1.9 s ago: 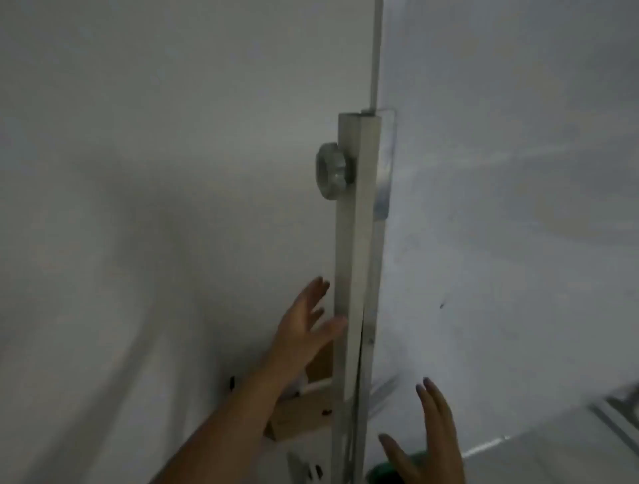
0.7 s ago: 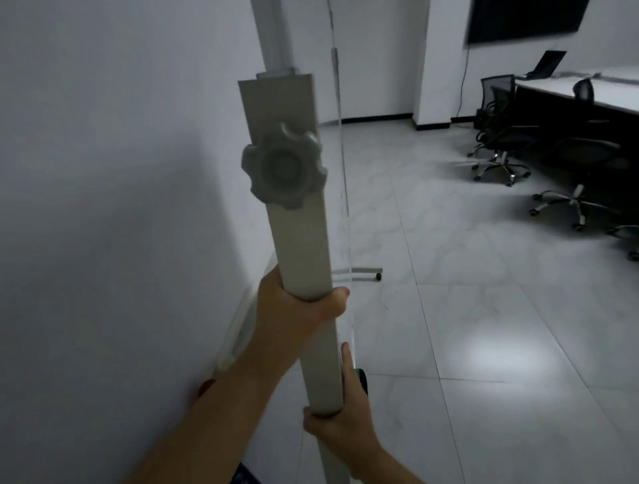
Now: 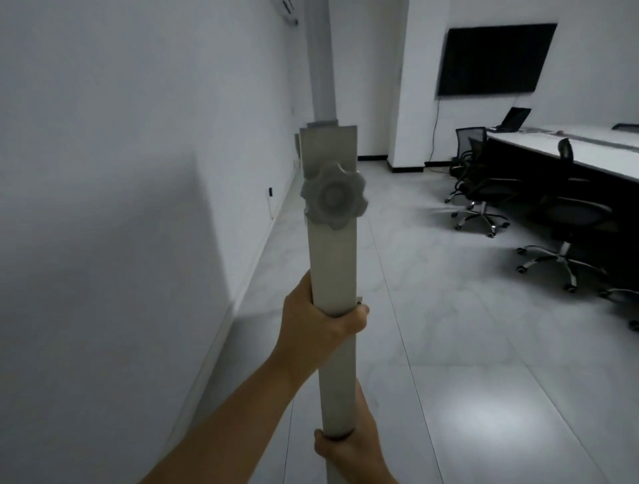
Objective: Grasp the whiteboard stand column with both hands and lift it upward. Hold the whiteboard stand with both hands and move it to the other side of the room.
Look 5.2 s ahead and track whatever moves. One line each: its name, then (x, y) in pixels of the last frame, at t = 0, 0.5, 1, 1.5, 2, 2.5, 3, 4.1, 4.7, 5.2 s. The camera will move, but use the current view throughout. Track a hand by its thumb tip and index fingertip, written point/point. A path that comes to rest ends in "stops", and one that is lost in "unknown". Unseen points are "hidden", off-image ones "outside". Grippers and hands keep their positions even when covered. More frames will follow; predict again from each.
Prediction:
whiteboard on wheeled stand: (332, 259) (281, 182) (265, 158) (279, 140) (289, 130) (300, 122) (308, 117) (324, 109) (335, 105) (341, 105)
left hand: (369, 310)/(353, 295) (297, 208)/(288, 207) (272, 169)/(270, 169) (285, 153)/(282, 148) (293, 136)/(292, 137) (303, 130)/(301, 126) (311, 122)/(310, 122) (326, 114)/(324, 112) (336, 111)/(334, 109) (343, 109)/(341, 107)
right hand: (317, 442)/(343, 369) (277, 296)/(304, 263) (256, 234)/(281, 219) (271, 200)/(292, 192) (283, 178)/(298, 172) (293, 162)/(307, 157) (302, 149)/(312, 147) (318, 134)/(327, 132) (330, 129)/(337, 127) (336, 124)/(343, 124)

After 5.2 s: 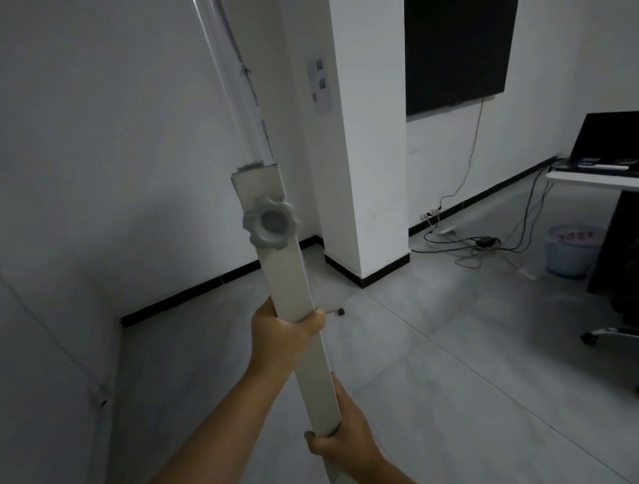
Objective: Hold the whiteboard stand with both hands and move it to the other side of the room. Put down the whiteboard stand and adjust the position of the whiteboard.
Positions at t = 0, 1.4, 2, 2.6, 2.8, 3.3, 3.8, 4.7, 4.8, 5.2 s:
whiteboard on wheeled stand: (285, 264) (207, 180) (196, 203) (149, 210) (153, 216) (138, 221) (115, 229) (112, 243) (112, 243) (110, 253)
left hand: (323, 304)/(310, 304) (215, 196)/(207, 191) (190, 195)/(184, 193) (136, 229)/(131, 222) (137, 246)/(134, 242) (114, 250)/(112, 244) (81, 248)/(83, 241) (84, 266)/(75, 257) (86, 271)/(77, 265) (104, 290)/(87, 290)
right hand: (300, 430)/(326, 363) (209, 252)/(236, 235) (198, 280)/(223, 263) (133, 276)/(165, 266) (134, 293)/(160, 280) (118, 294)/(139, 286) (93, 292)/(121, 286) (89, 304)/(103, 284) (86, 305)/(104, 285) (142, 289)/(145, 291)

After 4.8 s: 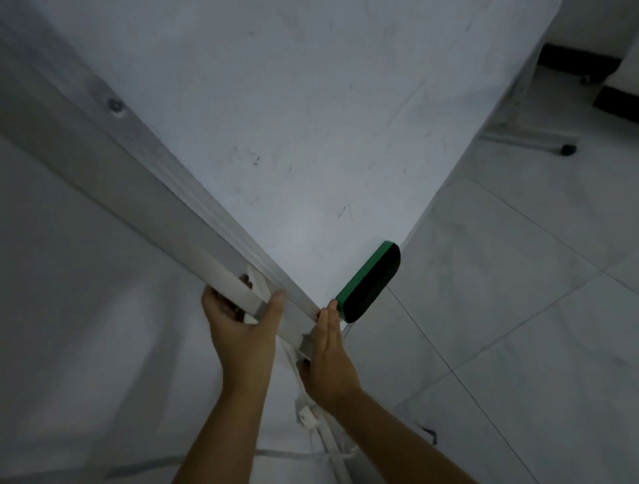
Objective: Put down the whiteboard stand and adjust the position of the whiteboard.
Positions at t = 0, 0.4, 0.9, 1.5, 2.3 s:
whiteboard on wheeled stand: (300, 140) (287, 177) (293, 189) (243, 196) hidden
left hand: (280, 289)/(231, 263) (335, 322)/(281, 320) (323, 322)/(266, 339) (290, 346)/(236, 350) unknown
right hand: (289, 354)/(329, 305) (415, 287)/(412, 283) (394, 236)/(411, 235) (368, 256)/(371, 265) unknown

